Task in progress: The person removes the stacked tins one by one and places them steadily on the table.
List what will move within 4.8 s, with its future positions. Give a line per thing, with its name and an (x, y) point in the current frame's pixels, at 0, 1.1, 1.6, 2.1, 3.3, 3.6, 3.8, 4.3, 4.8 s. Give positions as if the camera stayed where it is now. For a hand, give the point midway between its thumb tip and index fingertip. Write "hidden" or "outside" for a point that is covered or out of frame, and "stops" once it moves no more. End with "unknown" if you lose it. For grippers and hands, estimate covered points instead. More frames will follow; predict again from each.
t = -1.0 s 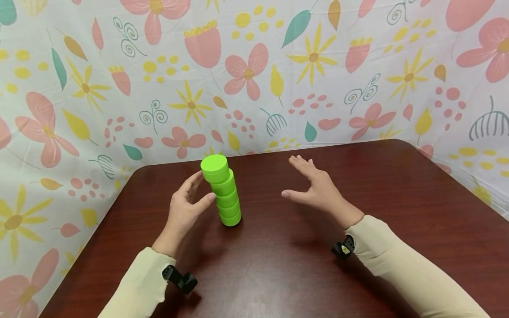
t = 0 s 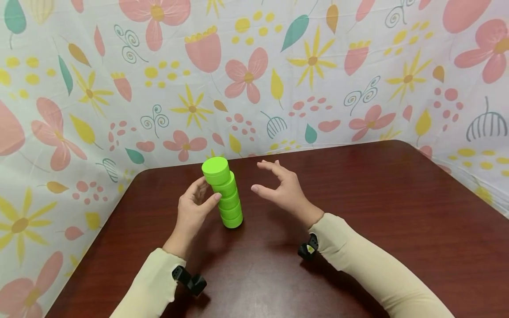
round lime green tin: (216, 170) (216, 170) (217, 171) (217, 172) (238, 161) (248, 169) (251, 176) (257, 189) (260, 198)
right hand: (264, 176) (236, 170) (230, 167) (225, 167) (247, 158) (257, 167) (261, 173) (267, 187) (269, 195)

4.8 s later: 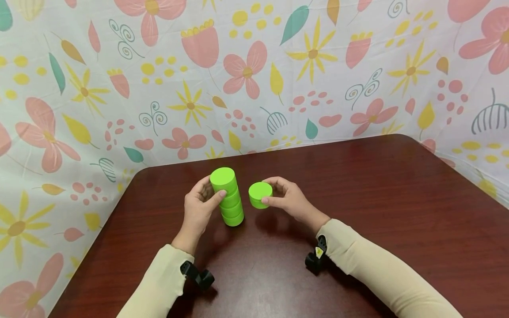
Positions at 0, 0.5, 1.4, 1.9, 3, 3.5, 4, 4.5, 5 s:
round lime green tin: (261, 195) (262, 203) (263, 210) stops
left hand: (229, 183) (229, 183) (229, 183) (229, 183) (229, 185) (231, 190) stops
right hand: (270, 192) (271, 200) (272, 207) (273, 209) (276, 201) (255, 180) (234, 176) (233, 177) (241, 172)

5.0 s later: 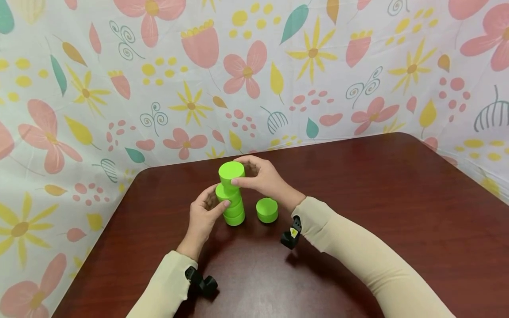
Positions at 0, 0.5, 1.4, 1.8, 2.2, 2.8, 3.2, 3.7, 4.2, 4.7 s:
round lime green tin: (231, 175) (251, 175) (277, 188) (284, 194) (290, 198) (293, 204) stops
right hand: (241, 171) (261, 171) (286, 185) (293, 191) (299, 195) (301, 201) (301, 205) (301, 206) (301, 207) (298, 198)

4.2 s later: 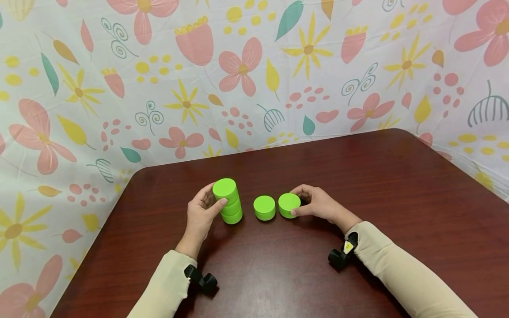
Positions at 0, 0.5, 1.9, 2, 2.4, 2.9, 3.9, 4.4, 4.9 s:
round lime green tin: (225, 192) (225, 192) (224, 191) (224, 191) (225, 191) (230, 186) (271, 181) (289, 182) (301, 185)
right hand: (298, 204) (295, 195) (233, 187) (233, 187) (234, 188) (239, 182) (280, 177) (298, 178) (310, 181)

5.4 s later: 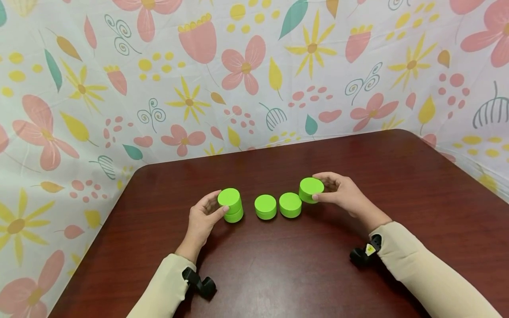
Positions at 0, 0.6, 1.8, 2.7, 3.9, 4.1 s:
round lime green tin: (311, 190) (315, 195) (318, 199) stops
right hand: (320, 187) (324, 192) (326, 196) (326, 198) (304, 175) (290, 176)

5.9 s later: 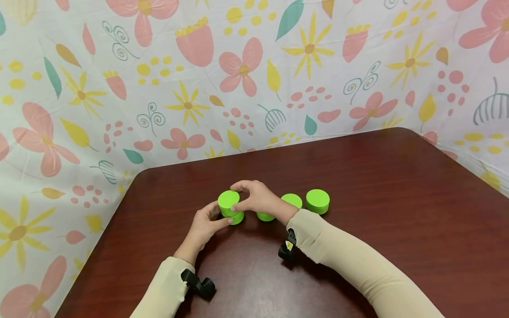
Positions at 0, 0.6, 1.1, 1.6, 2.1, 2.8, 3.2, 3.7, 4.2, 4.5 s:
round lime green tin: (229, 202) (229, 201) (246, 191) (276, 183) (301, 181) (332, 181) (340, 186) (343, 190) (342, 196) (342, 197)
right hand: (238, 199) (239, 197) (256, 187) (287, 179) (312, 176) (344, 177) (352, 181) (354, 187) (354, 191) (354, 193)

